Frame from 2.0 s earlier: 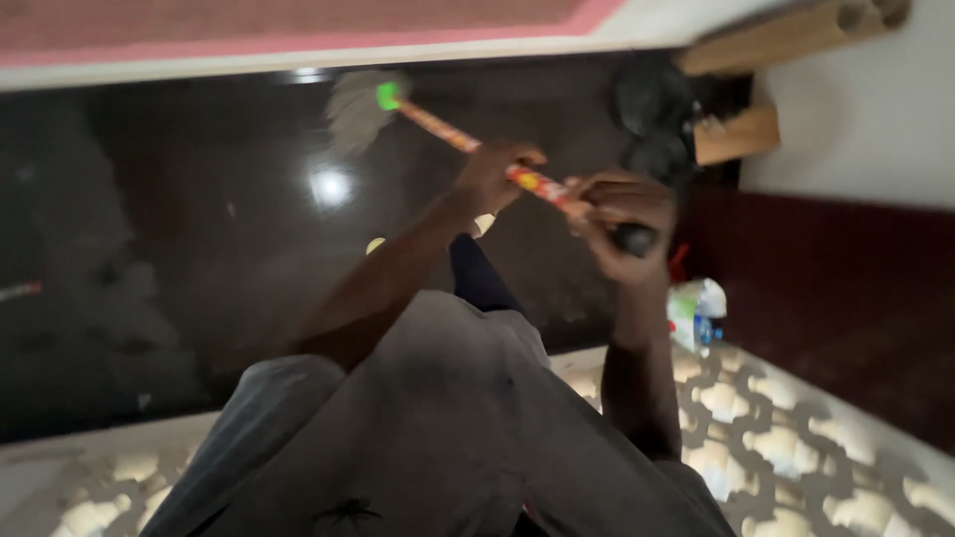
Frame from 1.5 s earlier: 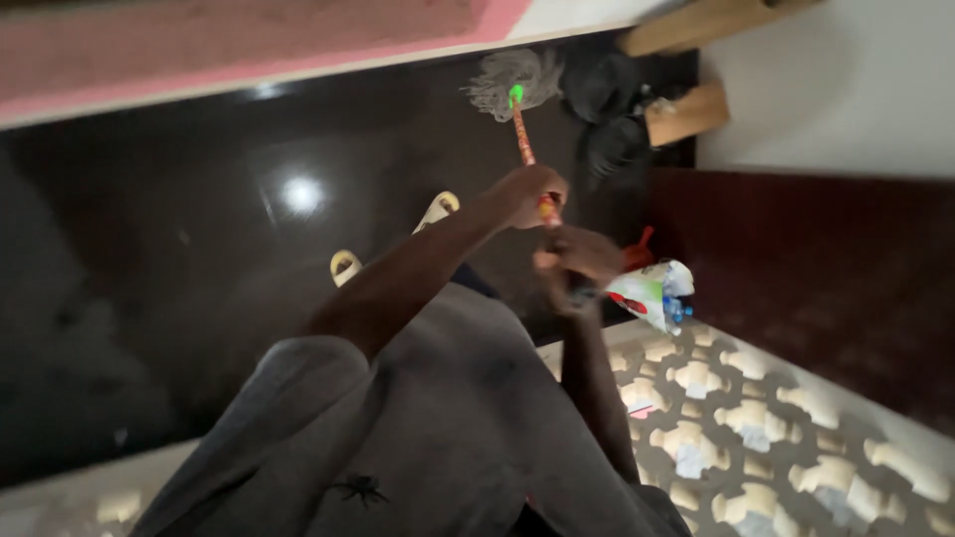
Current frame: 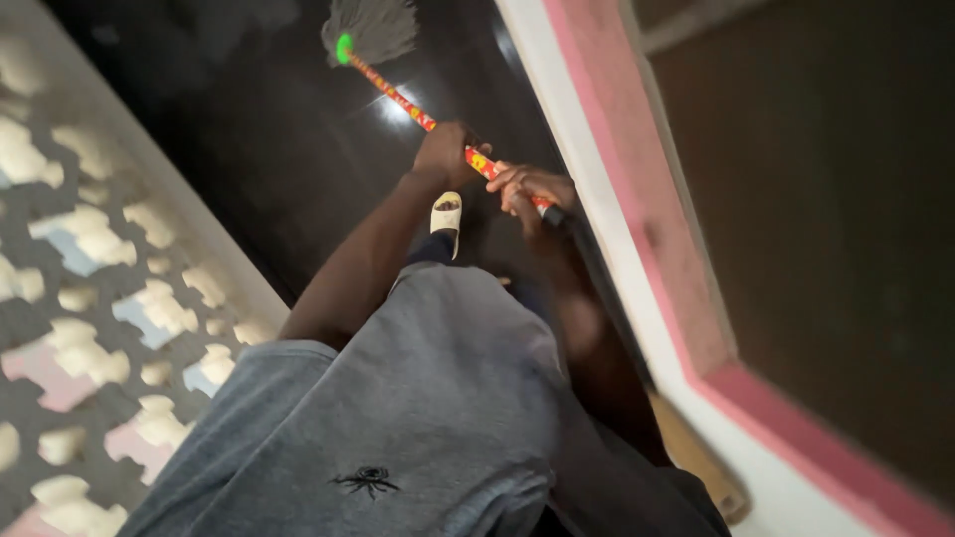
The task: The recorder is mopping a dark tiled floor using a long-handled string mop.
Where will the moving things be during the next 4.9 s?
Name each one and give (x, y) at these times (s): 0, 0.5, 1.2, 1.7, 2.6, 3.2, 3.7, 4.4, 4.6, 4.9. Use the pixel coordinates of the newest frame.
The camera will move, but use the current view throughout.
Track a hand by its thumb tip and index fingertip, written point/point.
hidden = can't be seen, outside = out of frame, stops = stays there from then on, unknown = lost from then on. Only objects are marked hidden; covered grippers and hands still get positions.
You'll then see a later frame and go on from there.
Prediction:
string mop with red patterned handle: (397, 98) (223, 204) (314, 61) (258, 165) (432, 90) (277, 187) (236, 189) (350, 102) (289, 121) (236, 173)
left hand: (488, 152)/(472, 149) (359, 213)/(352, 213) (453, 59)/(439, 87) (388, 130)/(387, 148) (527, 130)/(522, 123) (408, 170)/(407, 165) (353, 145)/(357, 167) (476, 114)/(464, 137) (438, 109)/(434, 125) (368, 153)/(366, 152)
right hand: (510, 183)/(511, 206) (345, 263)/(345, 249) (312, 166)/(370, 160) (364, 168)/(392, 164) (397, 216)/(443, 194) (381, 201)/(410, 195) (320, 211)/(351, 185) (361, 202)/(408, 200) (350, 172)/(398, 172) (337, 162)/(360, 168)

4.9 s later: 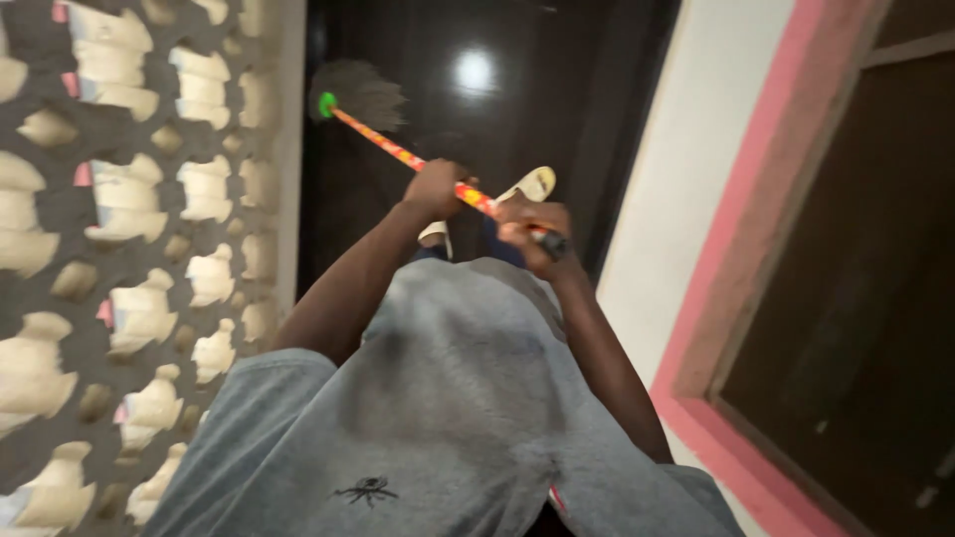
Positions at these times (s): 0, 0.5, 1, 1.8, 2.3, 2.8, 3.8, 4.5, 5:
string mop with red patterned handle: (385, 145) (462, 151) (529, 179) (343, 128) (522, 147) (511, 139) (378, 113) (517, 151) (463, 108)
left hand: (472, 196)/(468, 192) (495, 199)/(476, 208) (516, 225)/(509, 213) (417, 172)/(395, 186) (554, 210)/(534, 201) (529, 214)/(515, 209) (416, 170)/(401, 164) (503, 197)/(509, 173) (504, 162)/(472, 171)
right hand: (513, 226)/(516, 236) (409, 278)/(457, 286) (402, 231)/(431, 252) (389, 242)/(415, 247) (489, 241)/(500, 263) (477, 243)/(500, 260) (335, 223)/(335, 224) (371, 182)/(396, 222) (436, 212)/(461, 236)

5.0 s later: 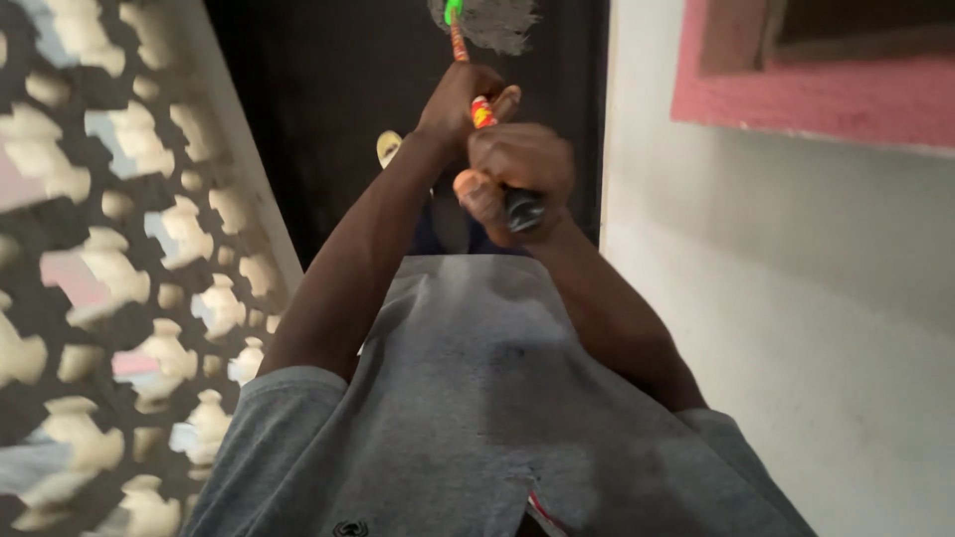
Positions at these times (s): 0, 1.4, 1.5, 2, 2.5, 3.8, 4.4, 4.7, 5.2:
string mop with red patterned handle: (460, 51) (509, 105) (537, 117) (502, 112) (438, 86) outside outside (445, 32) (436, 51)
left hand: (518, 93)/(489, 112) (513, 150)/(506, 140) (529, 164)/(520, 151) (511, 163)/(498, 156) (481, 132)/(449, 152) unknown
right hand: (458, 174)/(491, 189) (381, 198)/(415, 221) (392, 191)/(421, 213) (384, 193)/(422, 221) (390, 246)/(437, 253) (491, 16)/(530, 36) outside (474, 8)/(476, 24) (420, 54)/(442, 61)

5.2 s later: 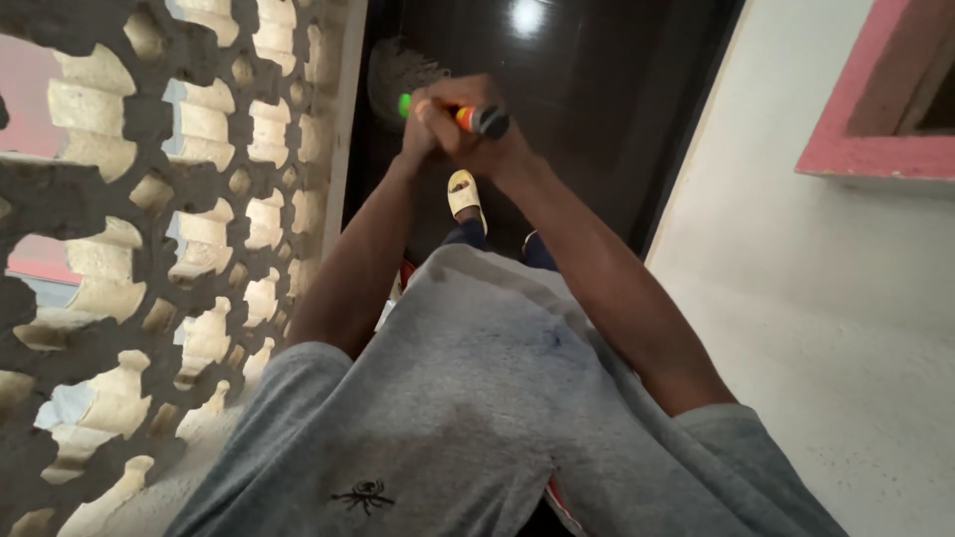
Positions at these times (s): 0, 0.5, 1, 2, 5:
string mop with red patterned handle: (448, 113) (543, 110) (566, 186) (398, 174) outside
left hand: (463, 114)/(464, 113) (569, 134)/(565, 131) (581, 204)/(590, 191) (478, 177)/(457, 190) outside
right hand: (427, 109)/(446, 122) (518, 69)/(538, 93) (541, 180)/(559, 186) (491, 217)/(511, 224) outside

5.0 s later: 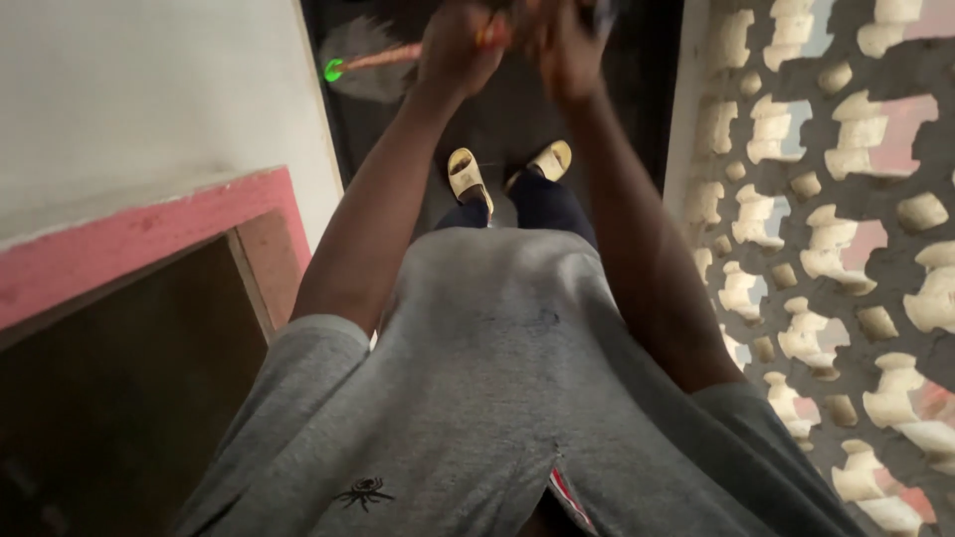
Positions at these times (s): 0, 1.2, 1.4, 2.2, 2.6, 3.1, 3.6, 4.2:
string mop with red patterned handle: (400, 54) (692, 244) (678, 242) (479, 281) (473, 315) (613, 361) (612, 386) (490, 409)
left hand: (506, 24)/(488, 47) (712, 248)/(708, 247) (737, 257)/(733, 232) (544, 254)/(525, 249) (514, 262)/(496, 283) (638, 314)/(619, 315) (649, 378)/(645, 366) (538, 364)/(522, 374)
right hand: (552, 14)/(543, 17) (685, 298)/(697, 290) (784, 301)/(779, 290) (588, 323)/(586, 317) (560, 389)/(566, 377) (638, 471)/(656, 458) (662, 506)/(669, 488) (587, 489)/(591, 486)

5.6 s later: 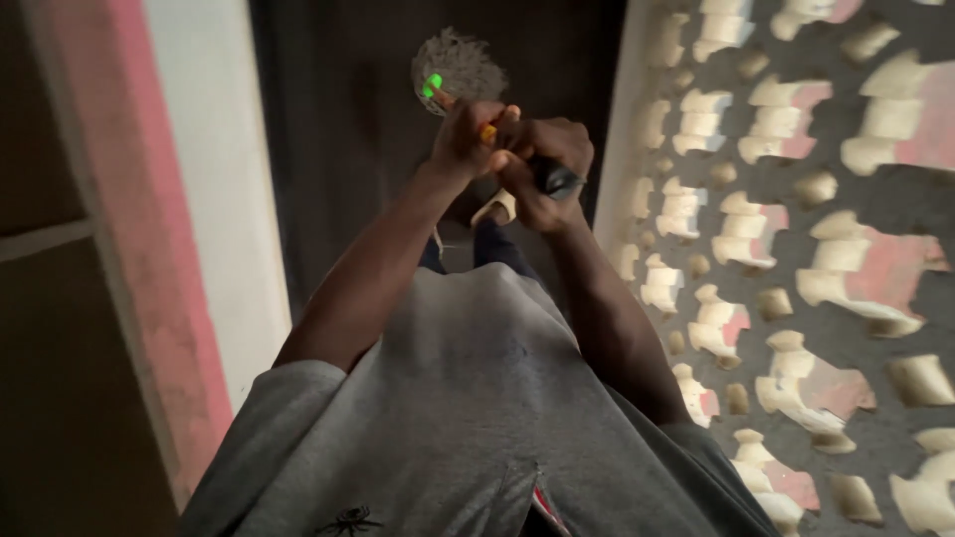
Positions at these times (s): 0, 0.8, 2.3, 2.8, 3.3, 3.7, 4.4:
string mop with red patterned handle: (449, 103) (286, 189) (443, 328) (429, 354) (589, 370) (500, 381) (312, 403)
left hand: (520, 122)/(497, 129) (361, 181)/(351, 206) (469, 308)/(452, 323) (469, 329)/(455, 340) (569, 371)/(545, 371) (550, 382)/(528, 377) (390, 381)/(370, 386)
right hand: (495, 153)/(517, 155) (340, 304)/(347, 305) (462, 432)/(475, 427) (493, 460)/(515, 456) (554, 460)/(569, 466) (519, 507)/(530, 493) (375, 505)/(381, 497)

